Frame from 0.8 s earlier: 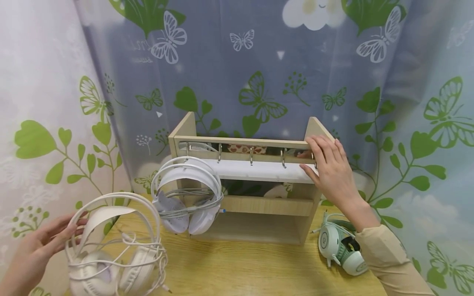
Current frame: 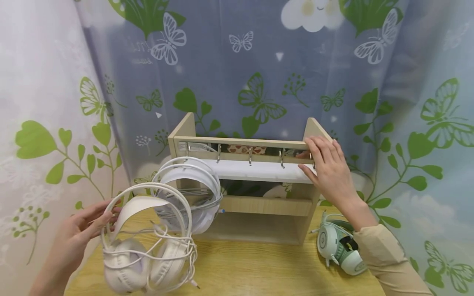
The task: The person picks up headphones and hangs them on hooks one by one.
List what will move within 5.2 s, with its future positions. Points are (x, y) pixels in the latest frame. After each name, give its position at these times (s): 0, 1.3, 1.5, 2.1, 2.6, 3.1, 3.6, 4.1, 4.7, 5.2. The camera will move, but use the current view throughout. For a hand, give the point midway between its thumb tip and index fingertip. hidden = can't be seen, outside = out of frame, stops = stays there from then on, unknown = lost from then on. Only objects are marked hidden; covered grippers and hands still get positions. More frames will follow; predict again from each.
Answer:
white headphones: (148, 239) (190, 224) (197, 223) (216, 219) (229, 218) (239, 213) (245, 209) (247, 208) (248, 206) (249, 203)
left hand: (122, 205) (165, 189) (171, 187) (190, 183) (204, 181) (215, 177) (224, 174) (228, 175) (229, 180) (228, 180)

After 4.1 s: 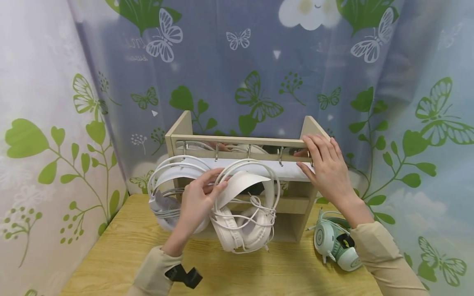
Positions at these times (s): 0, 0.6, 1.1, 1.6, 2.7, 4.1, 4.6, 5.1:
left hand: (226, 174) (227, 179) (226, 179) (225, 179) (198, 161) (194, 142) stops

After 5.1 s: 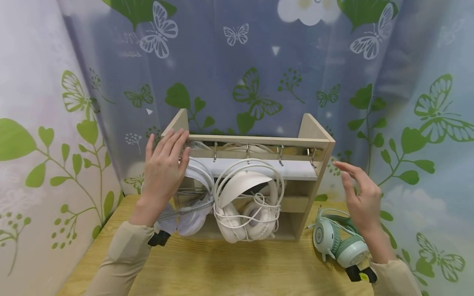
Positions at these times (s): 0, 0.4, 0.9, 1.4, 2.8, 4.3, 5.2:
mint green headphones: (339, 238) (339, 238) (339, 238) (339, 238) (339, 238) (341, 237) (349, 240)
right hand: (334, 167) (348, 182) (359, 198) (366, 211) (368, 233) (362, 223) (366, 215)

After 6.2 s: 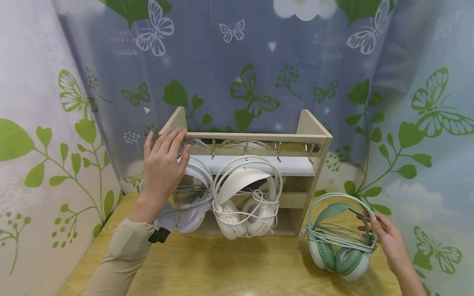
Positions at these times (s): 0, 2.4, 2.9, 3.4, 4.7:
mint green headphones: (341, 237) (337, 220) (335, 216) (330, 210) (321, 200)
right hand: (361, 210) (364, 190) (363, 186) (358, 181) (344, 178)

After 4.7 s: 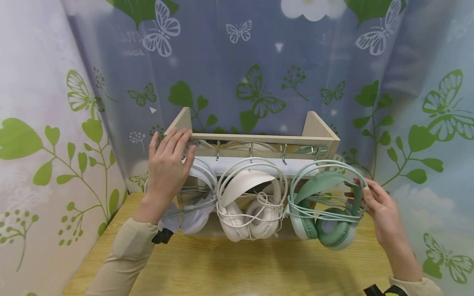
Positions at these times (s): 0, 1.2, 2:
left hand: (195, 139) (194, 141) (164, 151)

